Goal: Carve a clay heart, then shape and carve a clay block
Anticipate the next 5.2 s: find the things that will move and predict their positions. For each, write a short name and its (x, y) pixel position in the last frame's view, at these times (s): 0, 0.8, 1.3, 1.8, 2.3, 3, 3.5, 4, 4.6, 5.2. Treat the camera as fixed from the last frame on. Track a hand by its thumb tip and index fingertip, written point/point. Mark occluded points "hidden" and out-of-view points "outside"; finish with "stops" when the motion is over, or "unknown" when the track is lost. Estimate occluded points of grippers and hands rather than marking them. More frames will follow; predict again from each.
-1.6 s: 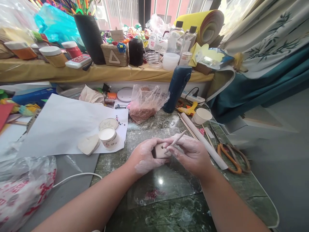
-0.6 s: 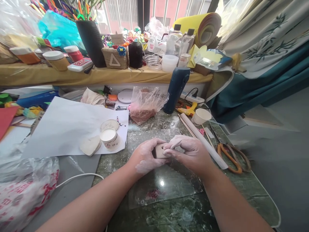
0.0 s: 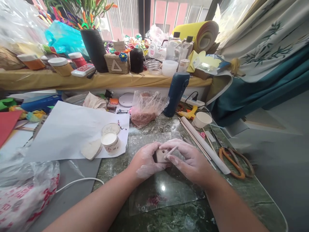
pale clay cube: (163, 156) (162, 156) (163, 156) (160, 152) (160, 153) (145, 150) (152, 140) (154, 139) (154, 147) (157, 141)
thin pointed carving tool: (171, 151) (172, 153) (189, 132) (182, 133) (181, 134) (180, 136) (179, 135) (178, 135) (178, 135) (175, 136)
left hand: (169, 165)/(167, 152) (170, 165)/(167, 152) (167, 167)/(166, 148) (166, 162)/(160, 144) (162, 166)/(162, 143) (137, 131)/(153, 141) (141, 133)/(155, 131) (142, 132)/(156, 132) (148, 139)/(154, 135) (152, 139)/(160, 133)
right hand: (168, 157)/(162, 155) (166, 160)/(164, 160) (186, 132)/(185, 134) (180, 131)/(178, 135) (179, 131)/(176, 134) (179, 132)/(176, 135) (178, 132)/(175, 137) (178, 132)/(174, 136) (179, 133)/(174, 137) (175, 137)/(171, 144)

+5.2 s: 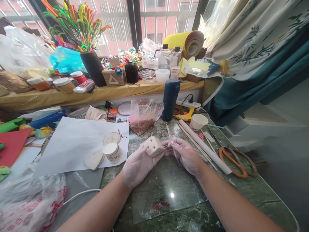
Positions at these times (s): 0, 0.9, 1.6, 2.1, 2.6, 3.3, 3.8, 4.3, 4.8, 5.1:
pale clay cube: (154, 147) (156, 151) (155, 150) (162, 163) stops
thin pointed carving tool: (171, 140) (173, 141) (172, 141) (172, 141) (169, 140) (168, 143) (168, 147) stops
left hand: (150, 145)/(157, 139) (161, 159)/(152, 141) (164, 162)/(154, 139) (169, 177)/(162, 160) (171, 178)/(164, 156) (169, 178)/(167, 153) (169, 175)/(167, 156) (169, 175)/(168, 151) (169, 175)/(168, 156) (169, 175)/(168, 155)
right hand: (171, 142)/(169, 148) (171, 140)/(166, 144) (172, 143)/(168, 148) (172, 144)/(169, 151) (169, 150)/(163, 146) (165, 151)/(158, 147) (165, 152)/(156, 148) (165, 153)/(158, 143) (166, 154)/(157, 147) (166, 154)/(158, 147)

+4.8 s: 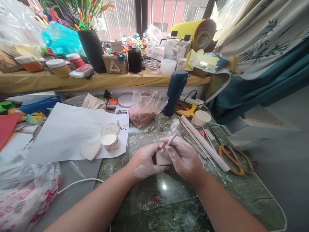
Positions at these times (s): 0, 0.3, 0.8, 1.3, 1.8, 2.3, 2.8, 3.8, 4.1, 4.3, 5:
thin pointed carving tool: (169, 142) (170, 141) (164, 145) (166, 145) (166, 146) (166, 148) (165, 148) (180, 141) (181, 139) (178, 140) (177, 141)
right hand: (168, 148)/(160, 141) (169, 148)/(161, 140) (162, 150)/(161, 153) (164, 151)/(158, 153) (164, 152)/(159, 154) (165, 153)/(158, 155) (166, 154)/(158, 152) (176, 144)/(176, 143) (179, 142)/(176, 139) (176, 145)/(173, 139) (175, 146)/(171, 139)

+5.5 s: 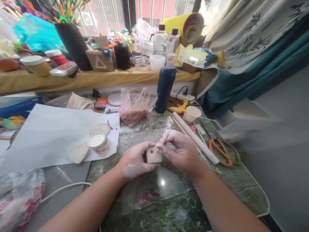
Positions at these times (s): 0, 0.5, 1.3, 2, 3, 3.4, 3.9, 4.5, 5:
thin pointed carving tool: (164, 140) (162, 143) (159, 143) (160, 144) (157, 145) (159, 145) (162, 145) (162, 145) (160, 148)
right hand: (159, 147)/(162, 149) (157, 150)/(157, 153) (157, 150)/(155, 150) (158, 151)/(153, 151) (158, 152)/(153, 154) (159, 152)/(153, 151) (158, 154)/(152, 150) (159, 154)/(153, 149) (157, 156)/(149, 156)

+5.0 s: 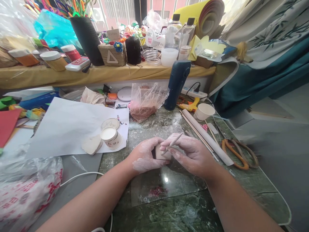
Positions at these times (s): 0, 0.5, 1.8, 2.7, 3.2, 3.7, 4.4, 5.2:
thin pointed carving tool: (172, 144) (172, 147) (170, 150) (170, 153) (170, 155) (179, 154) (182, 140) (178, 145)
right hand: (169, 151)/(160, 151) (166, 155)/(164, 157) (169, 156)/(161, 157) (167, 159)/(156, 154) (163, 161)/(156, 160) (168, 160)/(164, 156) (174, 149)/(170, 147) (173, 155)/(164, 154)

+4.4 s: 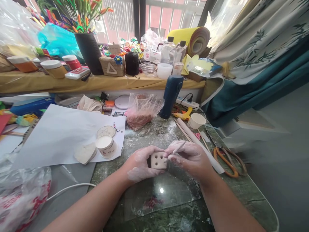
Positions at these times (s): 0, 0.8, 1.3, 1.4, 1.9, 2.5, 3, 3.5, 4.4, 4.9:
thin pointed carving tool: (177, 150) (173, 154) (170, 157) (172, 154) (177, 161) (174, 161) (169, 160) (169, 161) (171, 158) (183, 134)
right hand: (169, 158)/(165, 156) (168, 164)/(160, 163) (168, 164)/(162, 161) (169, 163)/(161, 160) (166, 167)/(163, 169) (166, 168)/(165, 167) (164, 169)/(160, 167) (165, 170)/(158, 163) (163, 167)/(164, 166) (180, 135)/(181, 139)

